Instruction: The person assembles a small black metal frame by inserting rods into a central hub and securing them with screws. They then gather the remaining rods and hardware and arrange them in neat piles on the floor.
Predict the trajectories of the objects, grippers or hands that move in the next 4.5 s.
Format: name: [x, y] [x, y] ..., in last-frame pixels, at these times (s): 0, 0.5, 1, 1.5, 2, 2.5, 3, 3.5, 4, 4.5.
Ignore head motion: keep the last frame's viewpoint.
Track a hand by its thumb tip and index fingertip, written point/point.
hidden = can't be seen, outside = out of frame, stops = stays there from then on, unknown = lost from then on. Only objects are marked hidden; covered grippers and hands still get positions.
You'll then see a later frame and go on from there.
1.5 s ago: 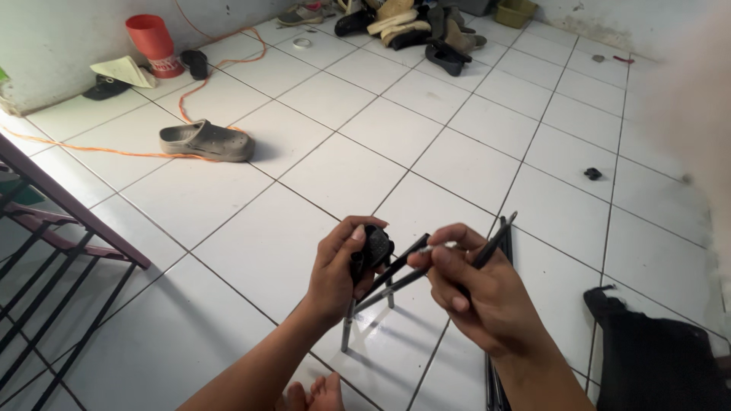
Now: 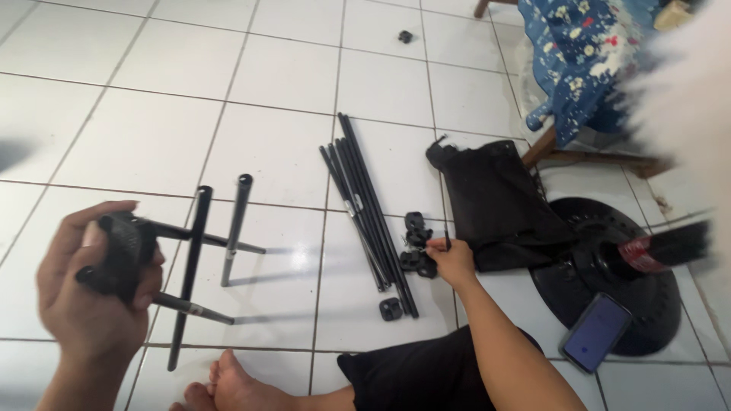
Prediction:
black plastic hub connector: [126, 245] [137, 248] [178, 251] [173, 272] [69, 269] [49, 243] [72, 256] [87, 292] [65, 368] [246, 312]
hinged pair of black rods: [185, 306] [157, 314] [175, 295] [153, 318] [109, 340] [195, 331] [293, 270] [328, 267] [375, 267] [373, 256]
hinged pair of black rods: [233, 244] [248, 247] [285, 218] [253, 218] [241, 215] stops
thin black screwdriver: [447, 236] [460, 226] [387, 247] [309, 263] [307, 273] [241, 341] [316, 273] [363, 265] [439, 265] [410, 223]
left hand: [90, 229]/[127, 207] [89, 233]/[128, 212] [122, 257]/[158, 229] [121, 263]/[170, 246] [6, 266]/[66, 239] outside/[19, 229] [34, 244]/[71, 231] [76, 336]/[77, 247] outside/[28, 347] [258, 363]/[225, 326]
right hand: [428, 249]/[429, 242] [439, 233]/[440, 230] [366, 257]/[363, 253] [283, 277]/[280, 265] [284, 282]/[279, 273] [209, 349]/[207, 290] [287, 278]/[278, 267] [332, 266]/[319, 265] [389, 233]/[361, 237] [366, 214]/[337, 221]

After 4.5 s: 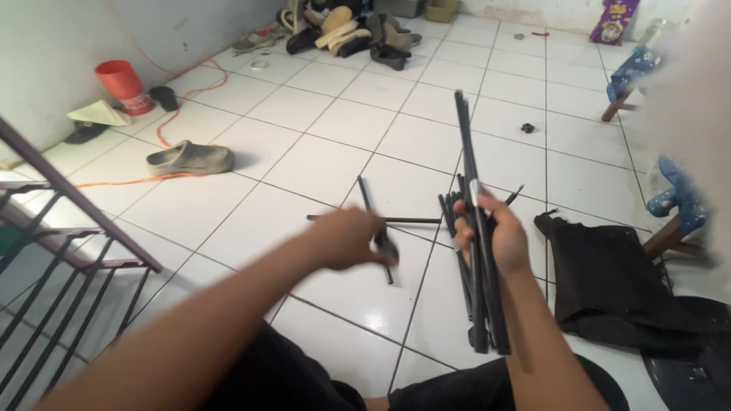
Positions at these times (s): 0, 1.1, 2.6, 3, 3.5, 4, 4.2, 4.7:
black plastic hub connector: [386, 247] hidden hidden [334, 237] stops
hinged pair of black rods: [480, 223] [354, 222] [313, 234] [312, 230] [318, 232] [316, 235] [318, 233] [310, 223]
hinged pair of black rods: [373, 218] [373, 218] [371, 227] [349, 229] [340, 235] [329, 239] [328, 240] [321, 224]
thin black screwdriver: [511, 199] [382, 225] [423, 278] stops
left hand: [391, 269]/[374, 247] [361, 257]/[359, 246] [322, 266]/[309, 250] [318, 263]/[311, 241] [320, 272]/[320, 248] [322, 279]/[322, 252] [322, 278]/[324, 248] [323, 262]/[323, 242]
right hand: [482, 192]/[462, 196] [372, 229]/[373, 230] [374, 251]/[381, 235] [358, 259]/[359, 237] [341, 265]/[348, 242] [332, 268]/[332, 246] [327, 265]/[328, 244] [411, 285]/[413, 271]

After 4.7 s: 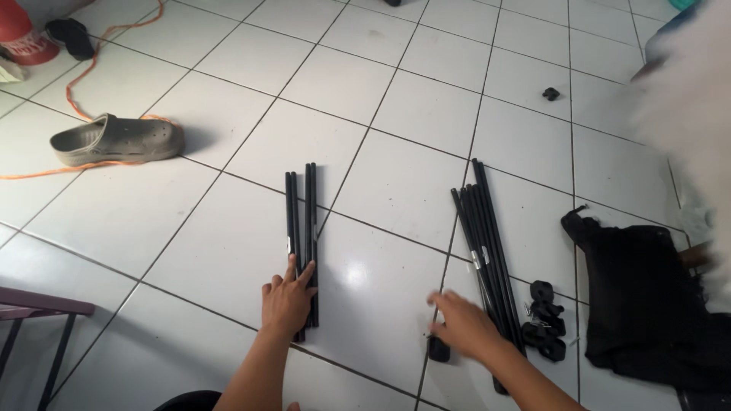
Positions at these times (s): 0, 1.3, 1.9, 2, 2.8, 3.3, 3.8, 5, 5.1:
black plastic hub connector: [440, 349] [440, 349] [440, 349] [440, 349] [440, 349] [440, 349] [440, 349] [333, 301] [334, 297]
hinged pair of black rods: [479, 269] [479, 267] [388, 234] [362, 237] [323, 250] [324, 247] [325, 249] [316, 238] [316, 238]
left hand: [313, 292]/[311, 263] [322, 341]/[327, 286] [324, 307]/[317, 271] [312, 315]/[308, 275] [316, 330]/[313, 277] [317, 332]/[317, 279] [327, 335]/[319, 276] [314, 316]/[312, 268] [314, 318]/[311, 269]
right hand: [431, 329]/[432, 306] [485, 312]/[499, 303] [392, 277]/[400, 261] [363, 276]/[372, 252] [326, 289]/[327, 262] [325, 308]/[321, 268] [325, 313]/[324, 265] [326, 318]/[326, 283] [325, 319]/[326, 283]

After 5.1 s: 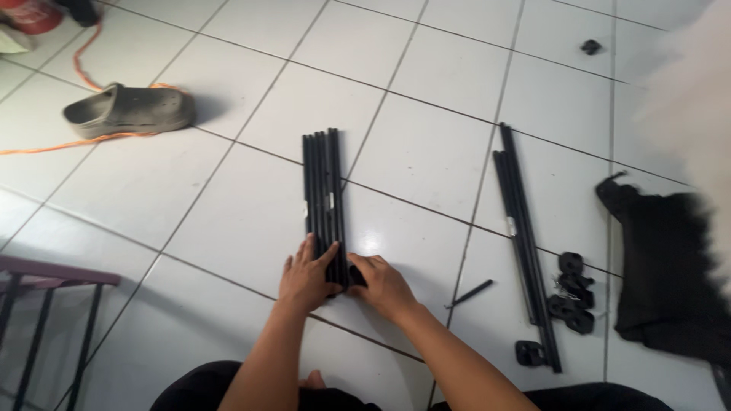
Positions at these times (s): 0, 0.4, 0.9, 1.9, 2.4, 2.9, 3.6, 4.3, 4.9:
black plastic hub connector: [561, 307] [557, 299] [553, 288] [366, 260] stops
black plastic hub connector: [570, 264] [570, 264] [570, 264] [570, 264] [571, 262] [440, 227] [362, 240] stops
black plastic hub connector: [574, 283] [574, 283] [574, 283] [574, 283] [574, 283] [574, 283] [574, 283] [585, 283] [382, 217]
left hand: [338, 294]/[334, 245] [343, 302]/[344, 248] [347, 303]/[346, 249] [355, 302]/[339, 247] [367, 301]/[341, 247] [365, 297]/[348, 247] [356, 285]/[353, 251] [357, 275]/[347, 243] [360, 279]/[351, 242]
right hand: [348, 296]/[350, 259] [550, 294]/[547, 272] [551, 298]/[546, 280] [377, 264]/[365, 243] [570, 266]/[578, 240] [432, 240]/[439, 220] [363, 242]/[361, 225] [586, 296]/[584, 268] [385, 214]/[384, 207]

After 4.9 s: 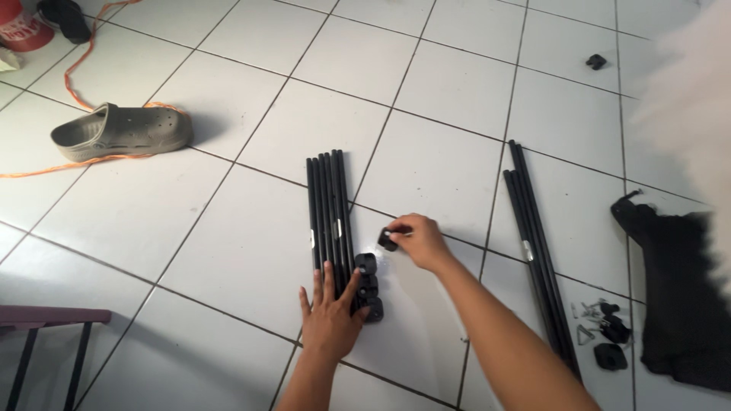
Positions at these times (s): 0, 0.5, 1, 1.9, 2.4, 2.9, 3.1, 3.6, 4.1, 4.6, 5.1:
black plastic hub connector: [388, 239] [366, 245] [373, 242] stops
black plastic hub connector: [610, 356] [610, 356] [610, 356] [536, 285] [381, 220] [369, 223] stops
left hand: [367, 309]/[356, 268] [367, 307]/[357, 267] [369, 299]/[360, 262] [372, 301]/[361, 263] [378, 301]/[368, 261] [378, 302]/[368, 263] [378, 302]/[368, 262] [378, 302]/[366, 260] [376, 301]/[363, 260] [374, 297]/[362, 258] [369, 294]/[355, 255]
right hand: [391, 236]/[390, 228] [369, 239]/[366, 222] [590, 342]/[616, 340] [521, 297]/[530, 274] [373, 230]/[378, 211] [368, 228]/[363, 212] [369, 232]/[369, 205] [376, 233]/[386, 215] [386, 269]/[389, 253] [461, 273]/[460, 257] [614, 336]/[627, 310]

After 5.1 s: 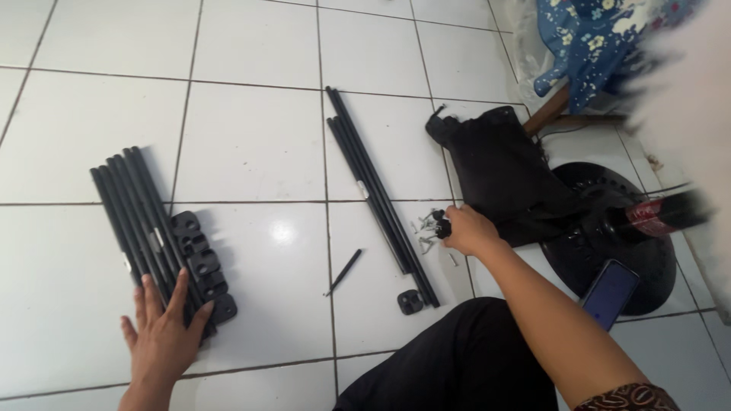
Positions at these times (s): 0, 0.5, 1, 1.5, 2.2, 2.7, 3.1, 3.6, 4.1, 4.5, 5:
black plastic hub connector: [443, 228] [448, 226] [453, 229] [448, 229] [357, 214] [223, 209] [197, 204] [188, 213] stops
right hand: [445, 244]/[450, 217] [446, 237]/[449, 216] [452, 241]/[448, 216] [445, 240]/[443, 214] [364, 232]/[357, 199] [230, 221]/[226, 194] [201, 214]/[196, 190] [197, 214]/[189, 198] [215, 234]/[217, 221] [216, 250]/[216, 238] [308, 213]/[305, 200]

